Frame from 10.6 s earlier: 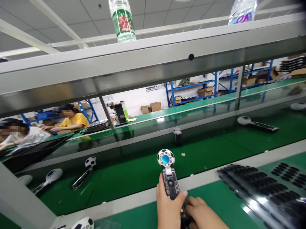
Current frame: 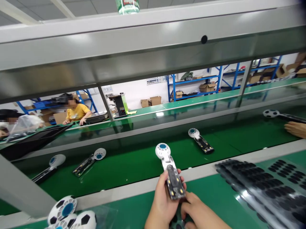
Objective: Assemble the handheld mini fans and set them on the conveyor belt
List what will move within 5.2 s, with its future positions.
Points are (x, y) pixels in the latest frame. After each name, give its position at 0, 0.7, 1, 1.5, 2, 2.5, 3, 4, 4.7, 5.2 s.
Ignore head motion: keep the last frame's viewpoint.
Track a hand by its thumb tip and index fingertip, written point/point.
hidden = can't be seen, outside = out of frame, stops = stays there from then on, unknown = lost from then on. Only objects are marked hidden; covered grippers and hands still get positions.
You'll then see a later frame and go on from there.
white and black mini fan: (171, 172) (173, 180) (172, 179) (172, 177) (170, 175) (168, 175) (200, 134) stops
white and black mini fan: (89, 163) (89, 163) (89, 163) (89, 163) (89, 163) (89, 163) (89, 163) (153, 168) (154, 168) (162, 167)
small round black pad: hidden hidden hidden hidden hidden hidden hidden hidden (179, 193) (165, 168)
left hand: (166, 169)/(176, 171) (165, 173)/(179, 177) (165, 173)/(177, 175) (165, 173)/(177, 172) (165, 173)/(176, 172) (162, 173)/(175, 173) (155, 160)/(152, 152) (155, 170)/(160, 172) (152, 172)/(162, 173) (161, 170)/(166, 169)
right hand: (196, 228)/(182, 222) (180, 179)/(180, 185) (180, 179)/(180, 186) (180, 181)/(180, 187) (178, 180)/(177, 185) (172, 180)/(168, 169) (175, 131)/(176, 128) (179, 211)/(171, 209) (181, 191)/(180, 195) (169, 165)/(169, 170)

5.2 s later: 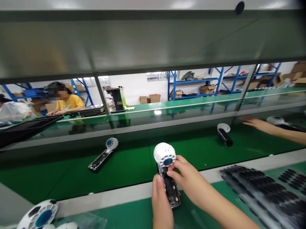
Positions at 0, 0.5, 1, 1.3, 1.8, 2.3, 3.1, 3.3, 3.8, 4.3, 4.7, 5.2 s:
white and black mini fan: (167, 175) (168, 174) (168, 174) (167, 173) (166, 174) (170, 176) (176, 144) (180, 139) stops
white and black mini fan: (103, 155) (103, 155) (103, 155) (103, 155) (103, 155) (103, 155) (103, 155) (147, 146) (142, 164) (136, 185) (146, 183) (167, 186)
small round black pad: hidden hidden hidden hidden hidden hidden hidden hidden hidden (164, 222) (168, 193) (167, 185)
left hand: (161, 174)/(166, 172) (162, 175)/(166, 176) (157, 175)/(163, 173) (158, 175)/(164, 172) (157, 175)/(162, 173) (160, 176)/(165, 175) (152, 161)/(154, 156) (149, 147)/(147, 145) (155, 162)/(154, 167) (143, 183)/(144, 184) (153, 187)/(148, 182) (170, 199)/(157, 186)
right hand: (170, 170)/(171, 176) (170, 171)/(170, 177) (170, 172)/(170, 177) (170, 171)/(169, 177) (169, 172)/(169, 178) (167, 177)/(165, 161) (177, 134)/(176, 133) (169, 161)/(167, 162) (176, 215)/(164, 212) (177, 219)/(168, 220) (172, 191)/(173, 196) (172, 181)/(174, 188)

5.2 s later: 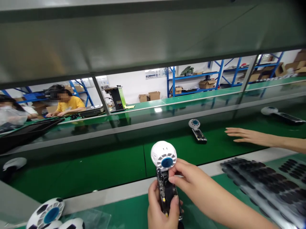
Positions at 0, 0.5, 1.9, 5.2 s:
white and black mini fan: (166, 180) (168, 176) (164, 176) (219, 126)
white and black mini fan: (10, 171) (10, 171) (10, 171) (86, 144)
left hand: (171, 193)/(158, 181) (171, 194)/(159, 182) (168, 192)/(157, 181) (87, 144)/(93, 142)
right hand: (172, 175)/(174, 182) (174, 178)/(174, 186) (170, 178)/(169, 184) (162, 186)/(165, 180)

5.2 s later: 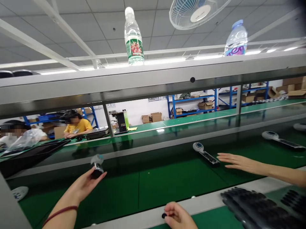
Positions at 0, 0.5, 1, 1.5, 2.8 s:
white and black mini fan: (97, 168) (157, 201) (164, 211) (164, 207) (163, 205)
small round black pad: (164, 216) (172, 196) (170, 213) (168, 219) (168, 222)
left hand: (95, 168)/(100, 166) (159, 206)/(157, 199) (159, 215)/(184, 228) (160, 219)/outside unknown
right hand: (162, 218)/(165, 212) (176, 198)/(175, 200) (173, 212)/(170, 211) (170, 215)/(174, 226) (172, 219)/(172, 228)

